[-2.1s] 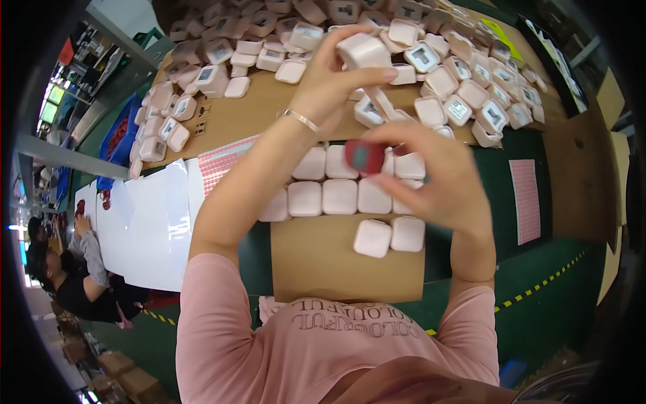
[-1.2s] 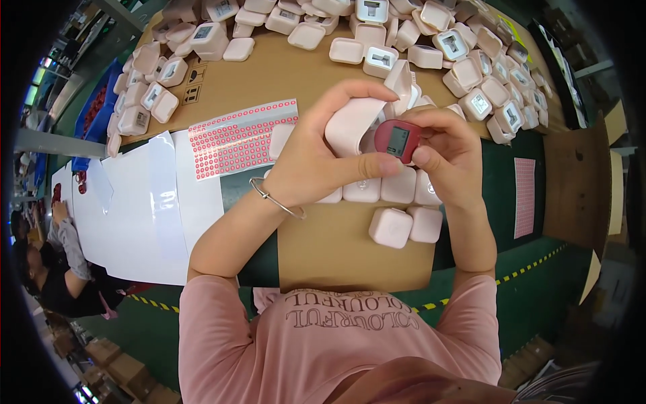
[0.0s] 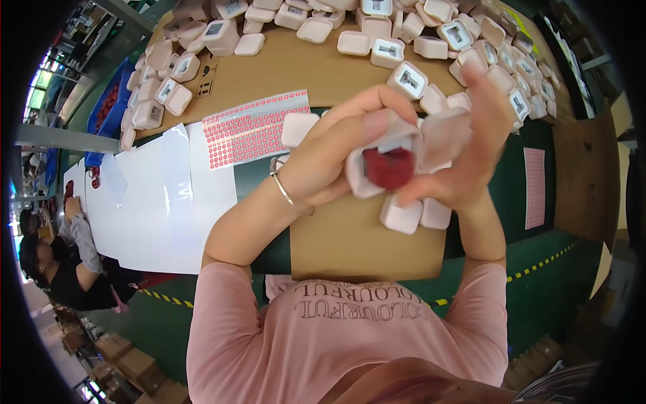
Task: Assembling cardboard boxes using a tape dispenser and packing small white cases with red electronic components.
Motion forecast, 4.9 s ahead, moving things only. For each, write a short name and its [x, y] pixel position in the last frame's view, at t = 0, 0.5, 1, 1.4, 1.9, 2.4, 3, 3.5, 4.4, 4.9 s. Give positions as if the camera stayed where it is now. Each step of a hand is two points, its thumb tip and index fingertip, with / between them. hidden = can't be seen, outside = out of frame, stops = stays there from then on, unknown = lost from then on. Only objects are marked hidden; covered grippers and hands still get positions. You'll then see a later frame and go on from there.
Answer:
red electronic device with display: hidden hidden hidden hidden hidden [108, 170] [289, 144] [465, 82] [399, 109] [371, 118]
small white hinged case: [384, 162] [365, 230] [377, 201] [380, 205] [371, 206] stops
small white hinged case: [408, 81] [408, 81] [408, 81] [408, 81] [408, 81] [408, 81] [408, 81] [400, 81] [372, 104] [366, 115]
left hand: [373, 96]/[401, 103] [327, 217]/[333, 117] [128, 177]/[119, 169] [101, 182]/[89, 178] [92, 174]/[87, 181] [112, 175]/[112, 165] [283, 147]/[296, 141] [409, 99]/[413, 71] [401, 134]/[394, 68] [334, 51]/[367, 79]
right hand: [389, 174]/[449, 84] [376, 235]/[374, 187] [390, 222]/[365, 200] [387, 239]/[373, 225] [374, 243]/[362, 238] [374, 228]/[362, 225] [374, 149]/[341, 128] [475, 109]/[474, 77] [408, 134]/[415, 97] [406, 143]/[419, 54]

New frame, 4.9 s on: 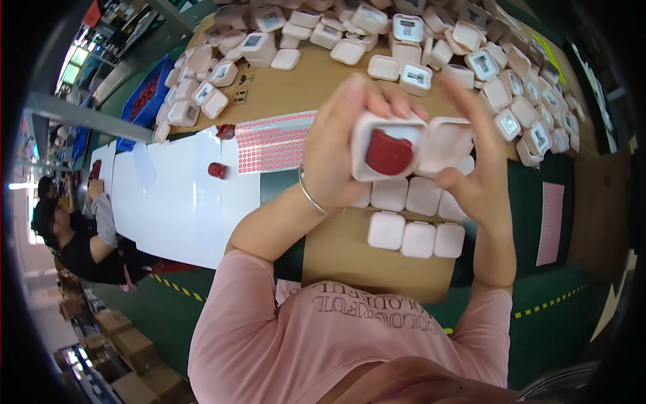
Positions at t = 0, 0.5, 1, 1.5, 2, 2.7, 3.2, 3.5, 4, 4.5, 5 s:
red electronic device with display: [217, 170] [217, 170] [247, 169] [417, 138] [517, 118] [407, 146] [411, 181] hidden hidden hidden hidden
red electronic device with display: [225, 131] [225, 131] [225, 131] [225, 131] [225, 131] [225, 131] [225, 131] [225, 131] [229, 129] [275, 155] [431, 150]
small white hinged case: [388, 147] [385, 231] [355, 223] [351, 235] [351, 235] [351, 235] [351, 235] [351, 235] hidden hidden hidden
small white hinged case: [415, 79] [415, 79] [415, 79] [415, 79] [408, 95] [389, 136] [398, 174] [398, 178] [326, 231] stops
left hand: [361, 87]/[389, 116] [330, 230]/[345, 183] [242, 168]/[250, 156] [398, 144]/[417, 115] [412, 92]/[423, 75] [380, 96]/[420, 111] [385, 102]/[437, 131] [391, 191]/[391, 120] [238, 139]/[229, 124] [293, 176]/[289, 142] [258, 118]/[258, 89]
right hand: [420, 177]/[443, 92] [386, 251]/[390, 193] [363, 249]/[342, 225] [424, 165]/[431, 129] [516, 142]/[542, 115] [423, 168]/[418, 136] [431, 209]/[469, 90] [383, 239]/[444, 130] [351, 247]/[317, 229] [346, 229]/[328, 190] [436, 161]/[440, 134]

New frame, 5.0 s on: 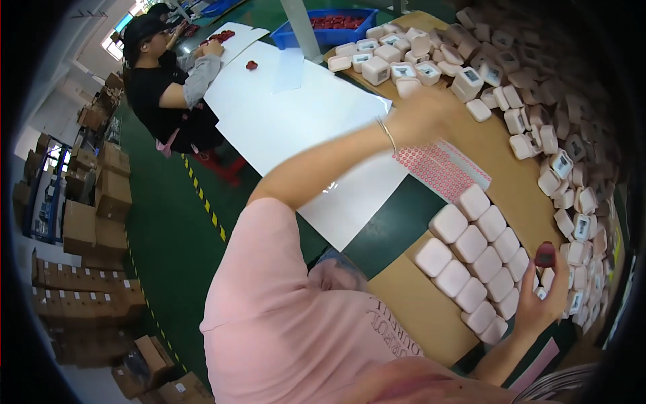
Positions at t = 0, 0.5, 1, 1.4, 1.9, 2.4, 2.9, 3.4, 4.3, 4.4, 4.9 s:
red electronic device with display: [545, 256] [565, 260] [565, 246] [556, 243] [541, 245] [541, 268] hidden hidden hidden hidden hidden
small white hinged case: [404, 73] [404, 73] [427, 88] [421, 97] [544, 226] [557, 263] [551, 320] [465, 347] [470, 342] stops
left hand: [445, 134]/[461, 115] [405, 93]/[419, 74] [417, 97]/[421, 74] [418, 107]/[411, 86] [508, 239]/[543, 203] [542, 237]/[548, 231] [511, 356]/[560, 308] [424, 291]/[467, 276] [461, 207]/[470, 170] [460, 203]/[469, 169] [446, 192]/[456, 155]
right hand: [537, 264]/[554, 250] [557, 270]/[575, 256] [552, 259]/[577, 246] [545, 257]/[567, 247] [530, 261]/[554, 246] [522, 276]/[567, 248] [511, 326]/[557, 323] [428, 355]/[464, 347] [441, 344]/[497, 334] [441, 344]/[498, 334] [449, 348]/[501, 337]

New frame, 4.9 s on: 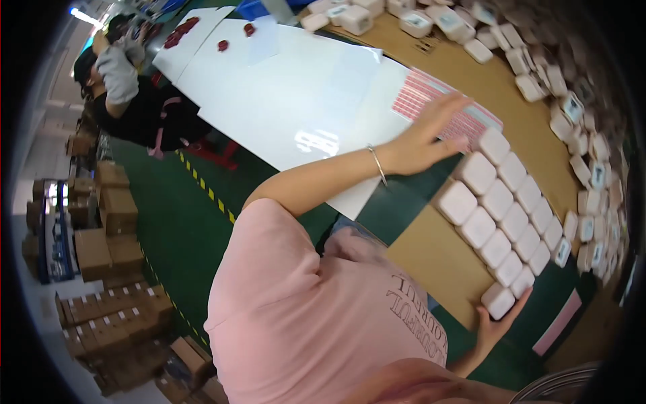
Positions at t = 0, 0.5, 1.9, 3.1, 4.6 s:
small white hinged case: [571, 103] [571, 103] [571, 103] [569, 173] [496, 289]
left hand: [454, 141]/[458, 98] [244, 36]/[239, 32] [584, 193]/[587, 197] [552, 203]/[571, 157] [405, 144]/[418, 115]
right hand: [478, 304]/[527, 288] [534, 320]/[537, 288] [587, 225]/[601, 209] [567, 213]/[589, 199] [489, 298]/[497, 284]

